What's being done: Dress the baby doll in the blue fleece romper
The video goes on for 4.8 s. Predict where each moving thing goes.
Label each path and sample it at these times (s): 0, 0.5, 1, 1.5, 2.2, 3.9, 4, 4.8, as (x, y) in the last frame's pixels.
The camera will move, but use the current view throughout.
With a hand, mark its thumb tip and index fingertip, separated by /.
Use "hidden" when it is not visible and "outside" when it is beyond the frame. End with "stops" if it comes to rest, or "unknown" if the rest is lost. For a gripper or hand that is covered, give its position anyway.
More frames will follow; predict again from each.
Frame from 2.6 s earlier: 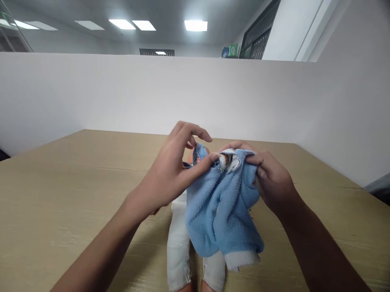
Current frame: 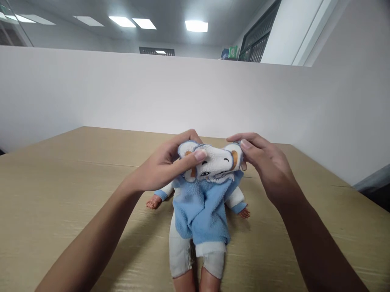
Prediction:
blue fleece romper: (206, 197) (204, 198) (217, 212) (209, 219) (215, 213) (204, 264) (204, 265) (199, 261)
left hand: (207, 155)/(200, 159) (208, 150)/(199, 149) (202, 181)/(206, 168) (214, 189)/(213, 179) (188, 209)/(190, 194) (204, 291)/(204, 238) (203, 291)/(200, 251) (181, 253)/(183, 237)
right hand: (239, 142)/(230, 145) (217, 197)/(211, 175) (240, 210)/(232, 186) (221, 240)/(199, 198) (247, 254)/(204, 190) unknown

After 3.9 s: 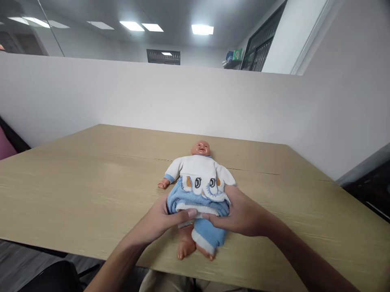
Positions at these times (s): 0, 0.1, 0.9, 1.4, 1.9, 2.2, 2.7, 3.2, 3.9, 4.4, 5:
blue fleece romper: (201, 208) (201, 212) (198, 222) (197, 225) (196, 233) (195, 229) (194, 215) (193, 216) (196, 203) (200, 204) (204, 204)
baby doll: (199, 180) (199, 180) (199, 180) (199, 180) (199, 180) (199, 180) (199, 180) (199, 180) (198, 167) stops
left hand: (200, 215)/(202, 197) (200, 218)/(199, 206) (185, 216)/(186, 208) (184, 219)/(184, 206) (178, 229)/(180, 224) (180, 221)/(181, 217) (181, 207)/(181, 194) (180, 217)/(178, 194) (180, 190)/(181, 179) (184, 201)/(184, 179) (207, 188)/(202, 185)

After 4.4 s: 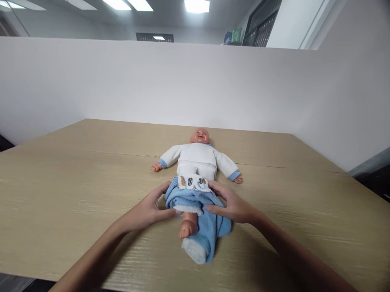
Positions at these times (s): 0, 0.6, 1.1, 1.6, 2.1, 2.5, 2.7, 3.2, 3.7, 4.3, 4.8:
blue fleece romper: (200, 209) (205, 210) (208, 208) (206, 209) (208, 208) (208, 209) (210, 207) (210, 205) (209, 205) (206, 197) (204, 223)
left hand: (180, 207)/(180, 180) (207, 192)/(201, 187) (214, 194)/(218, 175) (208, 195)/(210, 189) (205, 203)/(211, 191) (210, 199)/(216, 194) (203, 212)/(210, 205) (196, 220)/(212, 210) (206, 208)/(213, 207) (208, 202)/(216, 194) (201, 218)/(208, 200)
right hand: (205, 209)/(201, 187) (217, 196)/(219, 190) (220, 202)/(214, 191) (219, 200)/(222, 189) (227, 204)/(217, 185) (222, 219)/(216, 217) (226, 195)/(218, 198) (227, 197)/(218, 197) (237, 224)/(219, 217) (217, 192)/(215, 182) (211, 235)/(214, 217)

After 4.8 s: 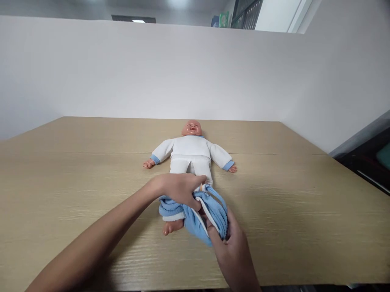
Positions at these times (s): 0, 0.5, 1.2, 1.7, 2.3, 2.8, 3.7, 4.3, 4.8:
blue fleece romper: (201, 214) (204, 216) (205, 205) (204, 199) (201, 193) (196, 186) (189, 183) (190, 188) (189, 187)
left hand: (198, 209)/(204, 191) (202, 218)/(207, 193) (203, 205)/(209, 186) (199, 205)/(206, 181) (198, 208)/(199, 185) (179, 176)/(176, 175) (175, 149)/(175, 152) (172, 159)/(175, 162) (171, 165)/(173, 167)
right hand: (209, 224)/(210, 207) (221, 227)/(222, 216) (221, 205)/(219, 195) (218, 206)/(224, 189) (213, 186)/(211, 179) (208, 164)/(209, 169) (205, 152)/(207, 155) (209, 156)/(205, 157) (211, 159)/(204, 159)

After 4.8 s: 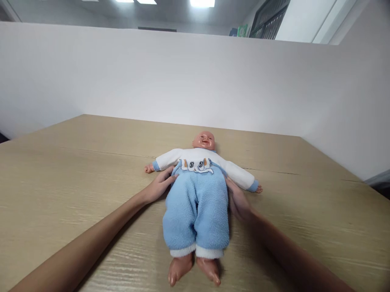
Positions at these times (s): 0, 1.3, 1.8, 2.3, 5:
left hand: (179, 175)/(181, 177) (176, 175)/(181, 173) (179, 172)/(182, 171) (174, 167)/(175, 169) (176, 167)/(184, 166)
right hand: (224, 174)/(216, 172) (223, 180)/(224, 185) (224, 172)/(220, 169) (226, 173)/(225, 177) (231, 175)/(223, 173)

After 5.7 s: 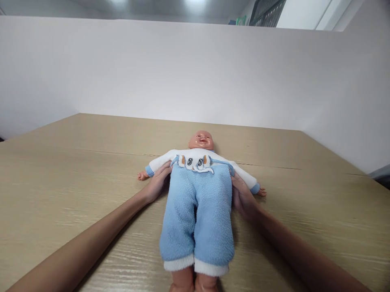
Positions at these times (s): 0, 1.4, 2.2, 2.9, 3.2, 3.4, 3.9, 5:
right hand: (227, 173)/(223, 168) (220, 194)/(217, 178) unknown

